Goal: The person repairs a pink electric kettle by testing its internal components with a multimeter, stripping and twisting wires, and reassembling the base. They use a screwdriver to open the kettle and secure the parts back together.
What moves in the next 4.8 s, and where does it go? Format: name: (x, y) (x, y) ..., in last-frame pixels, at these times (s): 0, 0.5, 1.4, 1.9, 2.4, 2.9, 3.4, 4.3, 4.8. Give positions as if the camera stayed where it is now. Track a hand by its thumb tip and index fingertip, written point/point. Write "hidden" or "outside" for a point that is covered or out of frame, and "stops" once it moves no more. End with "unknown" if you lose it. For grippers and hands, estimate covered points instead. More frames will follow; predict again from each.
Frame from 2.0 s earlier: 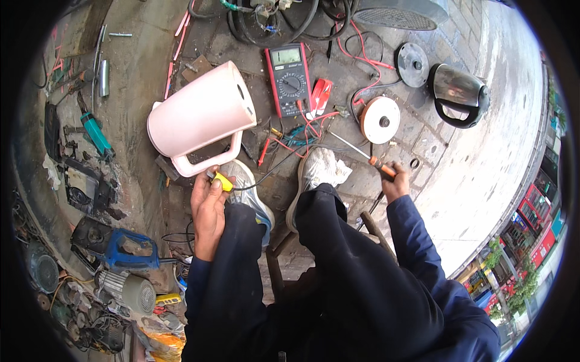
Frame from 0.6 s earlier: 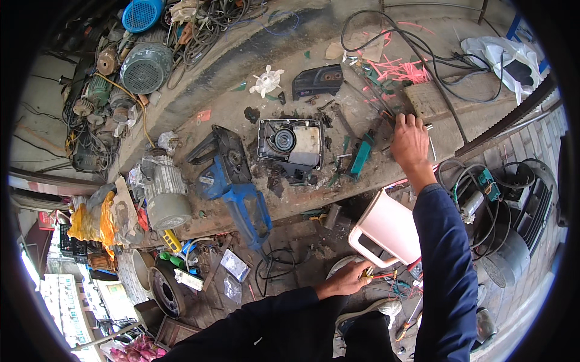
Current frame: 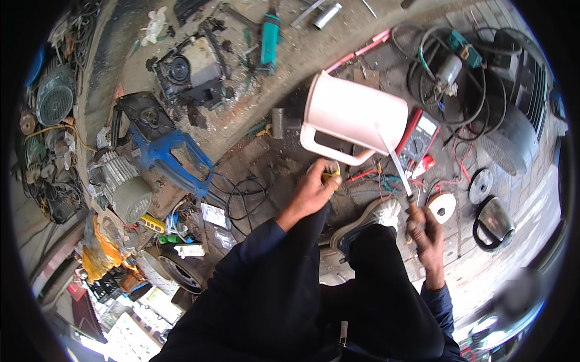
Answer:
yellow power plug with black cord: (332, 176) (311, 174) (309, 175) (306, 171) (306, 172) (304, 171) (304, 170) (312, 169) (313, 173)
long wooden-handled screwdriver: (406, 188) (372, 216) (360, 213) (352, 214) (354, 212) (354, 209) (352, 210) (395, 195) (395, 195)
left hand: (339, 178)/(334, 170) (307, 162)/(314, 163) (308, 157)/(311, 166) (303, 153)/(305, 164) (299, 153)/(304, 164) (295, 155)/(309, 165) (295, 157)/(309, 165) (303, 152)/(316, 160) (302, 156)/(314, 163)
right hand: (408, 220)/(411, 208) (391, 241)/(387, 221) (379, 238)/(375, 217) (366, 232)/(361, 217) (364, 228)/(362, 209) (368, 229)/(364, 210) (368, 235)/(363, 216) (350, 201)/(352, 194) (329, 190)/(334, 187)

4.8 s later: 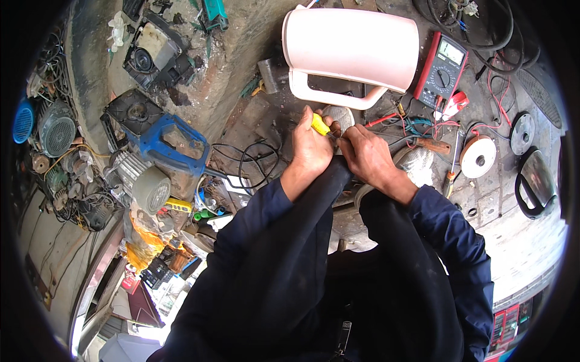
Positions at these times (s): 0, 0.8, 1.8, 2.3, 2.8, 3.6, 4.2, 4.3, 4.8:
yellow power plug with black cord: (320, 125) (336, 126) (373, 139) (368, 138) (368, 137) (368, 133) (367, 134) (366, 134) (362, 135)
left hand: (304, 108)/(320, 114) (347, 133)/(351, 125) (378, 148)/(376, 143) (376, 143)/(374, 141) (374, 142)/(371, 139) (370, 138)/(369, 136) (371, 138)/(370, 137) (371, 137)/(369, 136) (366, 134)/(365, 132)
right hand: (342, 143)/(347, 138) (354, 130)/(358, 121) (398, 130)/(386, 122) (391, 129)/(379, 121) (390, 128)/(381, 120) (388, 131)/(380, 127) (385, 134)/(378, 130) (385, 133)/(378, 130) (450, 172)/(440, 180)

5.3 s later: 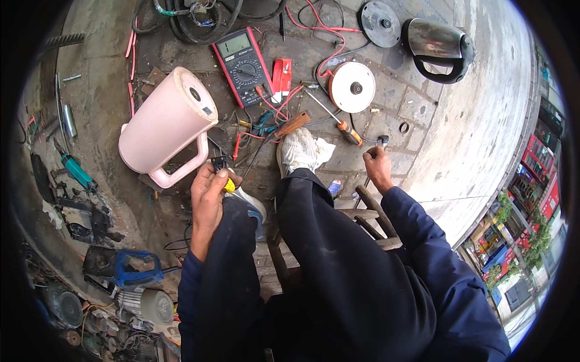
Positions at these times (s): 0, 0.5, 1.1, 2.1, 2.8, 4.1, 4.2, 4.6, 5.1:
yellow power plug with black cord: (224, 175) (229, 173) (227, 177) (245, 192) (239, 186) (240, 177) (241, 177) (236, 177) (239, 181)
red multimeter probe: (237, 147) (237, 147) (237, 147) (241, 134) (227, 130) (236, 158) (236, 157) stops
black multimeter probe: (217, 147) (217, 147) hidden hidden hidden (248, 149) stops
left hand: (224, 170)/(226, 168) (231, 169)/(232, 168) (227, 174)/(229, 171) (245, 193)/(247, 185) (239, 185)/(241, 175) (242, 173)/(234, 162) (240, 171)/(232, 161) (235, 169)/(215, 157) (235, 167)/(229, 159)
right hand: (366, 153)/(369, 153) (313, 120)/(317, 119) (248, 148)/(254, 144) (248, 139)/(249, 135) (234, 141)/(240, 132) (238, 163)/(237, 156) stops

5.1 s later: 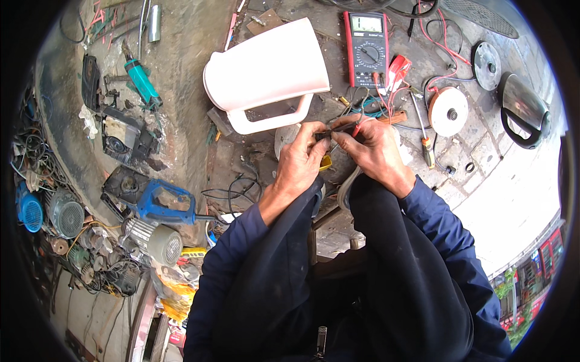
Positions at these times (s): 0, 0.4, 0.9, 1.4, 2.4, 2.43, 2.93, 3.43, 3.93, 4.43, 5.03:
yellow power plug with black cord: (324, 156) (322, 158) (317, 155) stops
red multimeter probe: (357, 129) (350, 126) (436, 140) (475, 131) (467, 126) stops
black multimeter probe: (339, 129) (332, 128) (315, 116) (305, 121) stops
left hand: (326, 140)/(322, 130) (324, 140)/(324, 133) (314, 135)/(315, 128) (310, 136)/(309, 128) stops
right hand: (338, 136)/(337, 126) (338, 136)/(336, 127) (422, 148)/(419, 152) (470, 128)/(469, 123) (460, 122)/(459, 117) stops

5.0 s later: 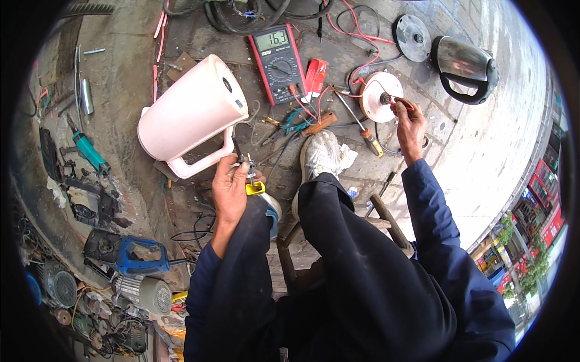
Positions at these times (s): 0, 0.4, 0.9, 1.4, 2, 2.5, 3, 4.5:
red multimeter probe: (404, 105) (404, 104) (404, 108) (272, 150) (287, 143) (282, 146) (278, 150) (407, 102)
black multimeter probe: (237, 149) (238, 149) (240, 149) (256, 156) (271, 146) (269, 148) (267, 152) (244, 164)
left hand: (244, 164)/(243, 156) (245, 164)/(243, 156) (247, 164)/(245, 156) (259, 165)/(260, 156) (255, 165)/(255, 158) (253, 164)/(255, 157) (256, 165)/(257, 156) (250, 167)/(249, 161)
right hand: (399, 104)/(396, 100) (399, 103)/(397, 99) (401, 103)/(395, 100) (257, 163)/(256, 156) (269, 152)/(274, 152) (266, 157)/(266, 153) (265, 162)/(262, 155) (402, 101)/(400, 96)

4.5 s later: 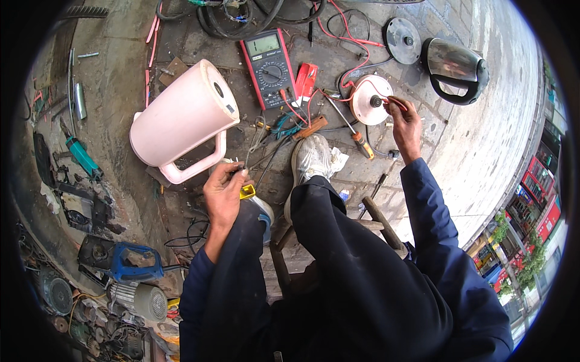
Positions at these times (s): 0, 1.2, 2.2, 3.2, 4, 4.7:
yellow power plug with black cord: (246, 186) (248, 187) (250, 186) (261, 166) (252, 159) (240, 170)
red multimeter probe: (397, 104) (395, 103) (365, 121) (352, 78) (352, 83) (352, 83)
black multimeter probe: (236, 169) (237, 171) (239, 171) (334, 80) (326, 77) (326, 77)
left hand: (242, 172)/(241, 165) (245, 171)/(242, 166) (248, 172)/(248, 165) (257, 152)/(257, 138) (236, 153)/(252, 144) (207, 169)/(223, 155)
right hand: (392, 104)/(390, 99) (392, 104)/(389, 98) (365, 112)/(358, 115) (345, 71)/(340, 75) (279, 173)/(266, 157) (274, 169)/(264, 161)

